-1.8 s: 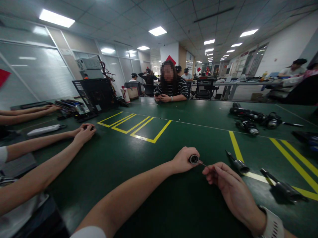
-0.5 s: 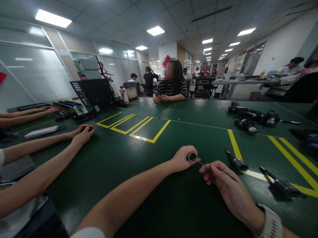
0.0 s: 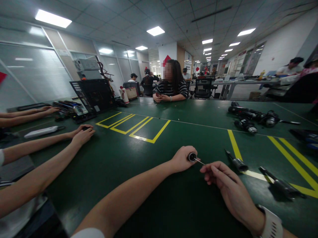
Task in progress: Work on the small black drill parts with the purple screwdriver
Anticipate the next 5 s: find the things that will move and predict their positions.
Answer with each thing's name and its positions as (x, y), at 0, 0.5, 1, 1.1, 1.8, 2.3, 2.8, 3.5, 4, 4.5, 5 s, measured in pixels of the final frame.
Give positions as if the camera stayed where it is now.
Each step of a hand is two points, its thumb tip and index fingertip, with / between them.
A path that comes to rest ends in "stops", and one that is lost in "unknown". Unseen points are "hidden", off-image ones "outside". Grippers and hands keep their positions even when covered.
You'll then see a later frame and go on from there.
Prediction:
purple screwdriver: (210, 167) (208, 168) (209, 168) (209, 168) (212, 171) (218, 170) (217, 172) (214, 173) (211, 169) (211, 171) (212, 172)
small black drill part with shaft: (192, 157) (190, 155) (190, 155) (190, 155) (191, 156) (192, 157) (192, 157) (195, 163) (194, 160) stops
left hand: (201, 161)/(195, 160) (201, 161)/(194, 159) (200, 160)/(193, 158) (201, 161)/(193, 158) (201, 161)/(194, 158) (200, 164)/(196, 156) (201, 163)/(197, 159) (199, 168)/(198, 164) stops
right hand: (212, 165)/(206, 169) (206, 168)/(200, 168) (207, 169)/(200, 168) (206, 170)/(199, 169) (208, 167)/(202, 172) (216, 163)/(212, 171) (213, 165)/(211, 174) (209, 168)/(207, 174) (211, 166)/(207, 170) (210, 168)/(205, 171) (208, 169)/(204, 171)

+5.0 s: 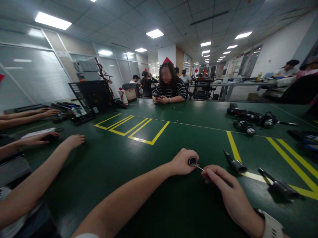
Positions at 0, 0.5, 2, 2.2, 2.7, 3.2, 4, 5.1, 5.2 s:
purple screwdriver: (212, 174) (211, 171) (211, 171) (211, 169) (211, 170) (211, 170) (214, 166) (231, 161) (228, 158)
small black drill part with shaft: (192, 161) (192, 161) (191, 160) (190, 158) (190, 157) (190, 158) (187, 153) hidden hidden
left hand: (198, 167)/(196, 164) (199, 167)/(197, 163) (197, 165)/(195, 162) (198, 164)/(194, 161) (198, 164)/(194, 160) (199, 165)/(195, 161) (197, 157)/(192, 154) (201, 165)/(198, 161) (201, 164)/(196, 159)
right hand: (208, 171)/(203, 173) (210, 169)/(205, 169) (207, 169)/(202, 168) (208, 166)/(201, 166) (207, 167)/(201, 167) (208, 168)/(202, 168) (217, 165)/(212, 166) (224, 161)/(224, 156) (221, 163)/(224, 159)

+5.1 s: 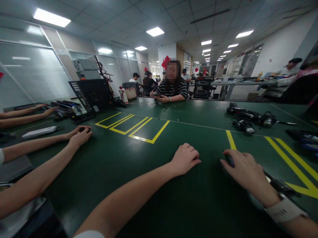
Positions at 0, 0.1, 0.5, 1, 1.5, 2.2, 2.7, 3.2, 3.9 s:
purple screwdriver: (229, 159) (227, 156) (221, 154) (200, 151) (204, 156) (212, 164) (228, 165) (209, 169) (221, 158)
small black drill part with shaft: hidden hidden (192, 151) hidden hidden (247, 172) stops
small black drill part with shaft: hidden hidden hidden hidden hidden (217, 174) (223, 174) (201, 174) (191, 161)
left hand: (201, 163)/(197, 159) (201, 162)/(196, 157) (199, 153)/(194, 153) (258, 164)/(243, 158) (267, 187)/(259, 175) (206, 161)/(206, 160) (230, 188)/(225, 159) (208, 184)/(210, 168) (188, 160)/(189, 151)
right hand: (223, 159)/(223, 155) (220, 161)/(223, 157) (216, 164)/(216, 167) (207, 174)/(200, 171) (210, 178)/(202, 167) (212, 177)/(204, 170) (227, 169)/(221, 160) (207, 169)/(203, 160) (218, 152)/(213, 156)

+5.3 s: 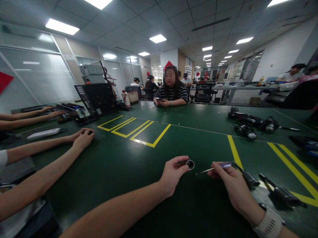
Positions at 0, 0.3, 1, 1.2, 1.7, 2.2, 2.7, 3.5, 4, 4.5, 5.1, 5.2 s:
purple screwdriver: (216, 168) (215, 169) (207, 185) (206, 187) (222, 179) (222, 173) (220, 167) (208, 186) (206, 190) (202, 195) (222, 174) (223, 173)
left hand: (189, 168)/(189, 157) (191, 170)/(188, 159) (188, 170)/(184, 162) (188, 170)/(184, 162) (188, 171)/(186, 163) (188, 171)/(187, 163) (190, 173)/(190, 163) (189, 170)/(189, 161) (190, 169)/(188, 164) stops
right hand: (213, 162)/(211, 165) (212, 168)/(208, 166) (203, 187)/(195, 180) (202, 189)/(194, 181) (214, 176)/(210, 177) (213, 170)/(213, 176) (210, 165)/(212, 174) (202, 186)/(197, 180) (201, 190)/(194, 184) (200, 192)/(189, 187) (214, 169)/(215, 180) (214, 170)/(215, 181)

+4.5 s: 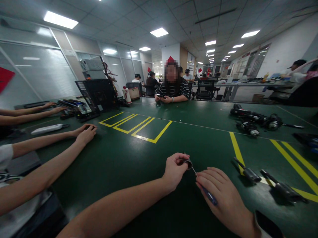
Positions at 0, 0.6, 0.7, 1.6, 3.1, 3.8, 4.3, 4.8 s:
purple screwdriver: (204, 188) (225, 168) (226, 168) (215, 169) (206, 184) (211, 176) (217, 171) (212, 173)
small black drill part with shaft: (187, 163) (189, 163) (189, 163) (188, 161) (189, 162) (185, 154) (190, 150) (193, 156)
left hand: (190, 164)/(189, 160) (189, 166)/(191, 159) (190, 166)/(191, 159) (189, 164)/(188, 156) (189, 164)/(189, 161) (187, 161)/(189, 149) (198, 154)/(195, 151) (200, 159)/(196, 158)
right hand: (202, 186)/(191, 181) (216, 164)/(217, 175) (216, 165)/(217, 176) (211, 169)/(206, 167) (202, 186)/(193, 177) (207, 178)/(201, 172) (213, 168)/(208, 167) (207, 172)/(203, 171)

